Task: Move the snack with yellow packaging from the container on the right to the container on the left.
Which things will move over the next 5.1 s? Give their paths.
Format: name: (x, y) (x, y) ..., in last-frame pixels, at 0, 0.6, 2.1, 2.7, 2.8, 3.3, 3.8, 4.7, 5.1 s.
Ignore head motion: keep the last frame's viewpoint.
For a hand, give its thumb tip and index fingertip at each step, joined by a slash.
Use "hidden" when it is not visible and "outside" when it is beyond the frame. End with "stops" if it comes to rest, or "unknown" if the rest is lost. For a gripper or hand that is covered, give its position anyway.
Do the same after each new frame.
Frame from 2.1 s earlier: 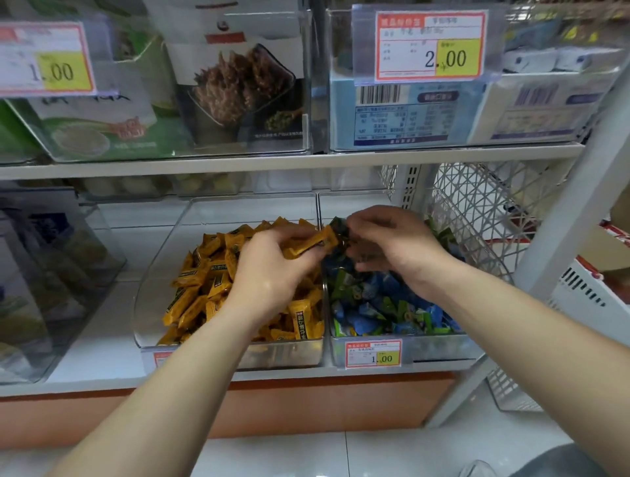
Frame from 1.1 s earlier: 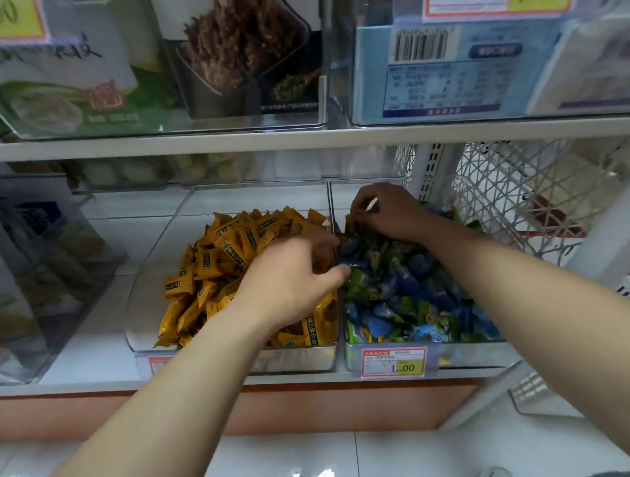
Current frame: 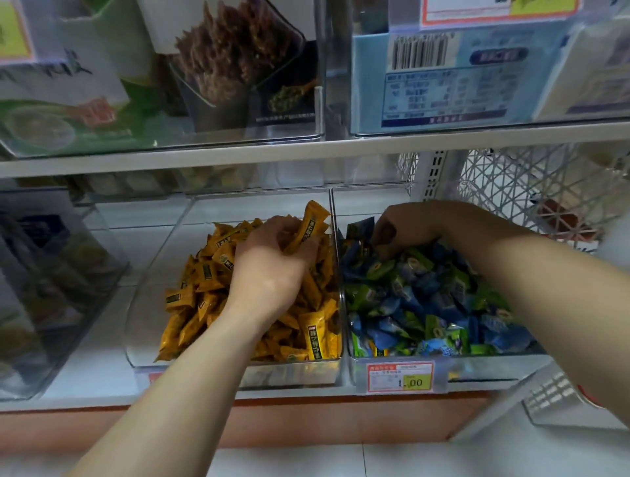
yellow snack packet: (309, 225) (311, 226) (313, 235) (323, 228) (337, 230) (384, 217) (364, 213) (286, 190) hidden
bunch of yellow snack packets: hidden (387, 210) (352, 249) (401, 238) (405, 244) (413, 247) (381, 250) (296, 218) hidden
left hand: (316, 235)/(308, 223) (315, 237)/(304, 218) (320, 245)/(313, 232) (339, 240)/(318, 207) (351, 242)/(354, 200) (443, 285)/(413, 214) (382, 220)/(369, 234) (301, 209)/(275, 169) (285, 234)/(268, 200)
right hand: (378, 260)/(373, 249) (386, 221)/(383, 206) (341, 267)/(348, 264) (380, 235)/(381, 239) (385, 240)/(383, 249) (382, 246)/(382, 255) (413, 226)/(386, 241) (312, 222)/(310, 215) (345, 232)/(342, 220)

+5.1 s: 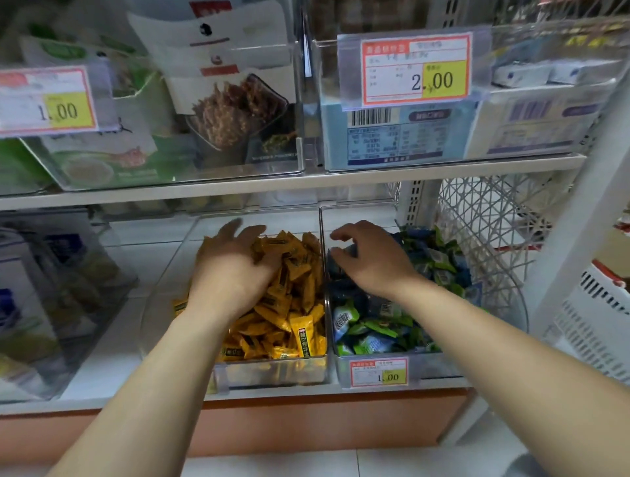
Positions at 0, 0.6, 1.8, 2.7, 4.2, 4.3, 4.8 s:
bunch of yellow snack packets: hidden hidden hidden (425, 249) (408, 217) (406, 213) (392, 261)
left hand: (278, 248)/(264, 219) (287, 258)/(286, 240) (431, 279)/(421, 253) (396, 261)/(379, 244) (417, 214)/(409, 210) (414, 211)/(408, 209) (404, 229)/(406, 236)
right hand: (331, 246)/(329, 236) (396, 298)/(405, 260) (430, 319)/(442, 289) (412, 318)/(426, 276) (412, 309)/(424, 280) (419, 279)/(434, 250) (412, 253)/(414, 243)

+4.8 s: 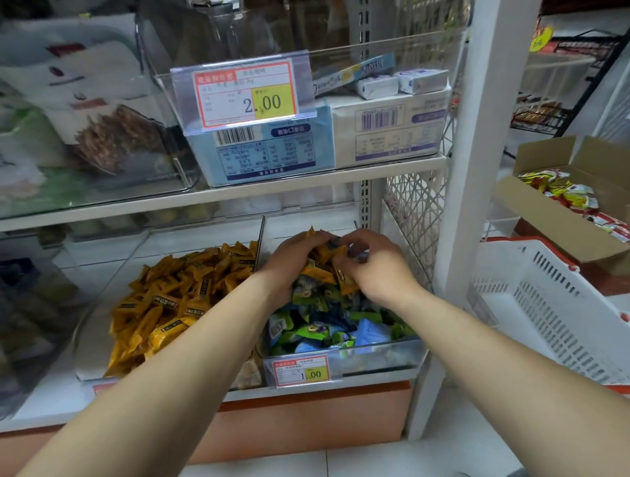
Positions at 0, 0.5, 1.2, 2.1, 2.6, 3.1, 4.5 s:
bunch of yellow snack packets: (321, 264) (331, 280) (270, 263) (245, 264) (212, 260) (240, 266) hidden
yellow snack packet: (345, 276) (355, 277) (332, 306) (267, 286) hidden hidden hidden
yellow snack packet: hidden (322, 319) (322, 319) (322, 319) (328, 311) (251, 265) hidden
left hand: (329, 233)/(336, 238) (334, 265)/(332, 256) (283, 257)/(270, 238) (261, 242)/(259, 239) (234, 252)/(221, 238) (246, 247)/(238, 236) (395, 276)/(386, 273)
right hand: (336, 255)/(339, 245) (353, 265)/(352, 258) (327, 324)/(313, 294) (266, 279)/(263, 275) (334, 317)/(339, 307) (267, 271)/(272, 249) (341, 324)/(357, 289)

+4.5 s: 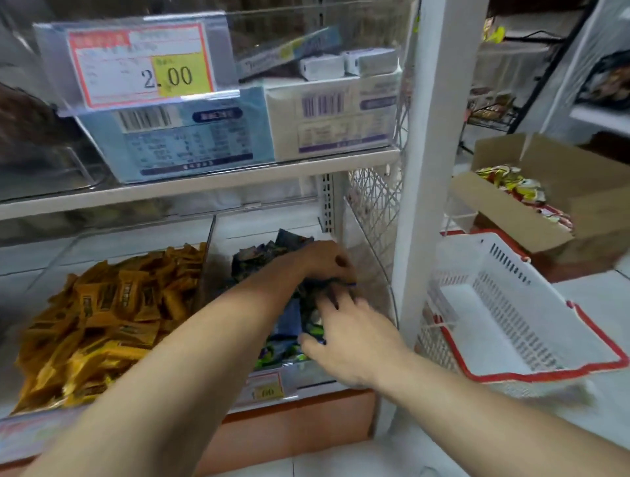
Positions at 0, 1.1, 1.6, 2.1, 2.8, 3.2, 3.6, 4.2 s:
yellow snack packet: hidden (220, 269) (190, 285) (199, 272) (201, 270) (191, 271) (195, 260) (189, 266)
yellow snack packet: hidden hidden hidden hidden (264, 304) (255, 291) (245, 275) (214, 245)
left hand: (358, 276)/(349, 272) (229, 274)/(235, 251) (196, 287)/(193, 270) (204, 278)/(204, 257) (203, 276)/(202, 255) (195, 276)/(193, 256) (198, 266)/(192, 249) (212, 260)/(216, 249)
right hand: (298, 333)/(316, 292) (310, 249)/(313, 243) (280, 281)/(311, 270) (253, 257)/(275, 237) (259, 306)/(250, 289) (251, 298)/(254, 309) (255, 260)/(249, 254) (222, 250)/(231, 240)

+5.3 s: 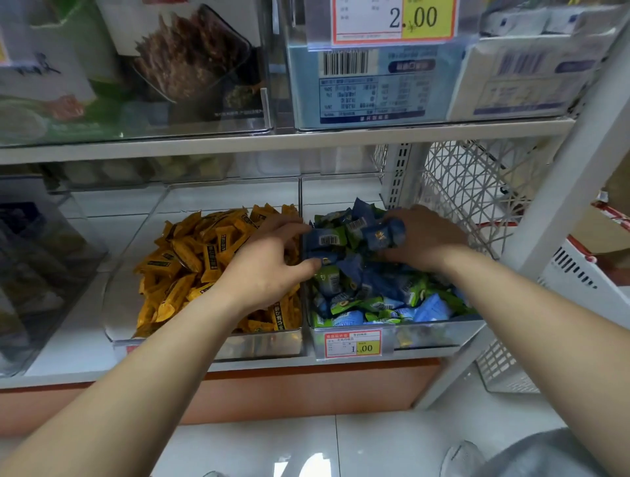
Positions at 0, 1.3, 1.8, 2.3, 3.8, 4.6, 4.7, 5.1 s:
pair of yellow snack packets: hidden hidden hidden hidden (364, 235) (349, 241) (350, 239) (365, 194)
left hand: (321, 260)/(311, 222) (374, 208)/(353, 213) (393, 234)/(357, 237) (384, 218)/(369, 236) (364, 289)/(364, 262) (376, 280)/(374, 268) (376, 280)/(376, 264) (366, 236)/(360, 220)
right hand: (371, 257)/(378, 224) (385, 283)/(399, 246) (391, 254)/(416, 233) (377, 220)/(382, 225) (371, 261)/(360, 252) (341, 256)/(348, 246) (347, 254)/(347, 241) (366, 198)/(365, 186)

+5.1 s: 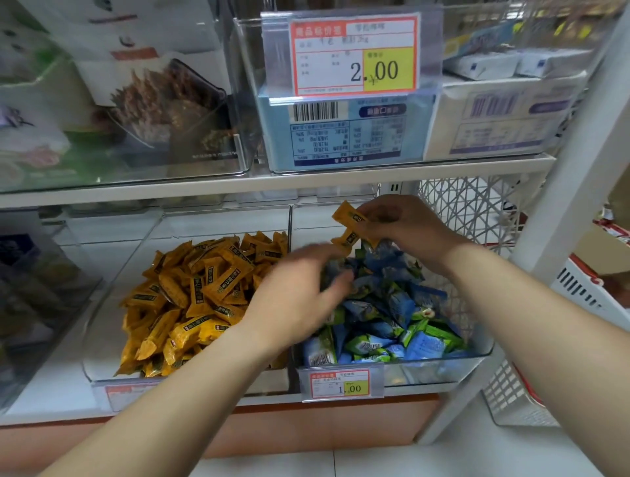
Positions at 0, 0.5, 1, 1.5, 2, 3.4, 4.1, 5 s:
pair of yellow snack packets: (352, 225) (335, 236) (261, 227) hidden hidden hidden hidden hidden
yellow snack packet: hidden hidden hidden (361, 256) (376, 249) hidden hidden hidden
yellow snack packet: hidden hidden hidden hidden hidden hidden (319, 311) (316, 296)
left hand: (352, 269)/(347, 251) (345, 237)/(344, 236) (276, 228)/(267, 219) (308, 276)/(299, 245) (305, 282)/(304, 261) (297, 272)/(291, 248) (296, 272)/(289, 246) (295, 271)/(286, 260)
right hand: (354, 228)/(353, 216) (343, 260)/(345, 224) (374, 227)/(364, 221) (360, 275)/(357, 268) (362, 256)/(362, 243) (355, 265)/(366, 247) (325, 303)/(325, 282) (316, 290)/(317, 283)

